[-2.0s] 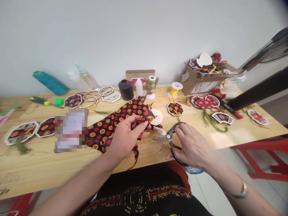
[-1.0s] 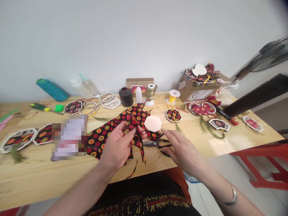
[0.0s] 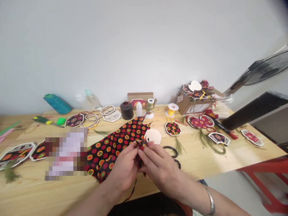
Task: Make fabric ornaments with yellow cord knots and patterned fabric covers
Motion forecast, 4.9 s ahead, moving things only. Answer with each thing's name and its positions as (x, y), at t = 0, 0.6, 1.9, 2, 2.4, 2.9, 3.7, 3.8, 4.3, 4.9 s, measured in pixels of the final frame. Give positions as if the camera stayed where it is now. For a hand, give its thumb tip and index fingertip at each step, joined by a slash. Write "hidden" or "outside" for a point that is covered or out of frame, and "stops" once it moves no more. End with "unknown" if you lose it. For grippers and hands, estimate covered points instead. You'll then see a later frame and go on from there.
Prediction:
black-handled scissors: (170, 155) (170, 155) (170, 155) (170, 155) (170, 155) (159, 159) (166, 143) (168, 144) (171, 139) (169, 140)
large black patterned fabric: (116, 146) (116, 146) (116, 146) (116, 146) (116, 146) (116, 146) (127, 146) (127, 146) (133, 162) (127, 164)
white octagonal card: (153, 137) (153, 137) (186, 146) stops
long patterned fabric offcut: (141, 146) (196, 86) (196, 92) stops
left hand: (145, 148)/(144, 143) (136, 145)/(138, 139) (130, 195)/(131, 191) (127, 192)/(129, 197) (122, 170)/(124, 169) (132, 160)/(143, 153) (136, 183)/(144, 177) (135, 180)/(145, 179) (132, 155)/(130, 142) (124, 143)/(121, 143)
right hand: (144, 165)/(139, 153) (199, 91)/(200, 86) (181, 149)/(183, 140) (174, 154)/(173, 150) (140, 194)/(136, 189) (173, 165)/(162, 154) (160, 143)/(160, 145) (161, 142)/(162, 145) (164, 140)/(166, 142) (162, 140)/(165, 142)

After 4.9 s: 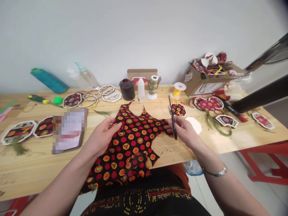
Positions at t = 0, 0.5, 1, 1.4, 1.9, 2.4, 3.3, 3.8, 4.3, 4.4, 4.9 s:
black-handled scissors: (173, 120) (172, 120) (184, 156) (174, 154) (169, 146) (170, 146) (169, 146) (168, 146) (167, 142) (167, 141) (167, 137)
large black patterned fabric: (128, 143) (131, 132) (125, 131) (126, 131) (124, 131) (124, 131) (124, 132) stops
left hand: (124, 123)/(122, 123) (133, 132)/(132, 126) (153, 134)/(152, 135) (154, 131)/(154, 132) (155, 133)/(154, 136) (155, 132)/(154, 135) (160, 137)/(155, 126) (155, 132)/(154, 134) stops
right hand: (165, 120)/(168, 123) (166, 121)/(168, 123) (192, 152)/(172, 160) (177, 142)/(163, 161) (174, 128)/(160, 150) (175, 127)/(165, 149) (168, 128)/(166, 148) (167, 129)/(164, 149) (170, 126)/(162, 147) (170, 125)/(162, 145) (167, 127)/(164, 146)

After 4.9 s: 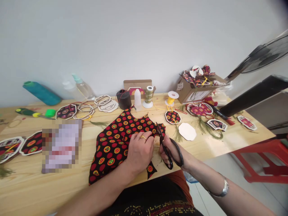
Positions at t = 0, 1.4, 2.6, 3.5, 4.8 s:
black-handled scissors: (166, 145) hidden hidden (163, 129) (164, 137)
left hand: (153, 140)/(154, 140) (152, 145)/(155, 142) (153, 149)/(159, 146) (141, 130)/(139, 120) (147, 132)/(148, 132)

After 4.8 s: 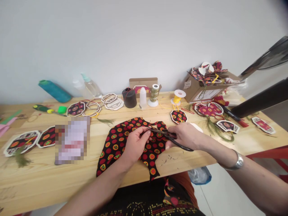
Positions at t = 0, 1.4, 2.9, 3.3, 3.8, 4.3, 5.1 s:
black-handled scissors: (169, 137) (164, 135) (161, 139) (162, 136) (164, 138) (161, 135) (144, 123)
large black patterned fabric: (126, 146) (123, 148) (133, 154) (131, 155) (130, 155) (128, 151) (127, 150)
left hand: (152, 130)/(153, 131) (147, 136)/(143, 121) (148, 129)/(151, 126) (146, 128)/(149, 124) (145, 131)/(151, 127) (141, 128)/(142, 117) (140, 131)/(148, 124)
right hand: (163, 144)/(174, 140) (152, 127)/(163, 146) (151, 144)/(164, 143) (153, 142)/(165, 144) (154, 144)/(167, 144) (156, 139)/(168, 138) (158, 117)/(150, 114)

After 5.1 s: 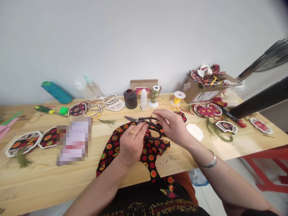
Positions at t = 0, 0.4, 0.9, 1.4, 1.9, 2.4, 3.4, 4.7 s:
black-handled scissors: (145, 124) (137, 120) stops
small patterned fabric offcut: (170, 188) (170, 188) (170, 186) (174, 140) (150, 137) (145, 130) (199, 65) (199, 65)
left hand: (141, 131)/(149, 124) (135, 125)/(139, 118) (136, 130)/(140, 118) (145, 131)/(151, 123) (152, 132)/(155, 127) (146, 132)/(149, 127) (146, 130)/(149, 125) (154, 144)/(156, 134)
right hand: (159, 118)/(151, 114) (164, 131)/(149, 126) (173, 167)/(155, 167) (178, 132)/(175, 131) (157, 131)/(146, 129) (150, 128)/(147, 122) (197, 94)/(194, 97) (193, 135)/(199, 123)

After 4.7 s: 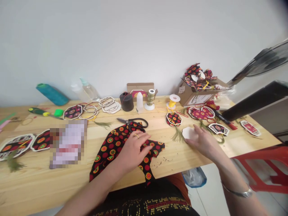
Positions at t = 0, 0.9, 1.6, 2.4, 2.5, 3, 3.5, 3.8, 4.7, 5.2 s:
white octagonal card: (189, 134) (152, 130) stops
green thread tassel: (178, 135) (168, 155) hidden hidden hidden hidden hidden hidden hidden (191, 134)
left hand: (149, 146)/(151, 137) (139, 150)/(142, 146) (139, 149)/(140, 144) (138, 148)/(140, 144) (138, 149)/(140, 144) (138, 149)/(140, 144) (138, 149)/(140, 144) (137, 149)/(140, 145) (136, 148)/(140, 144) (133, 145)/(137, 142)
right hand: (188, 137)/(194, 126) (168, 132)/(169, 135) (186, 121)/(187, 118) (168, 122)/(176, 107) (168, 122)/(176, 107) (166, 123)/(176, 108) (166, 122)/(176, 108) (167, 122)/(179, 108) (173, 121)/(180, 111) (146, 139)/(152, 120)

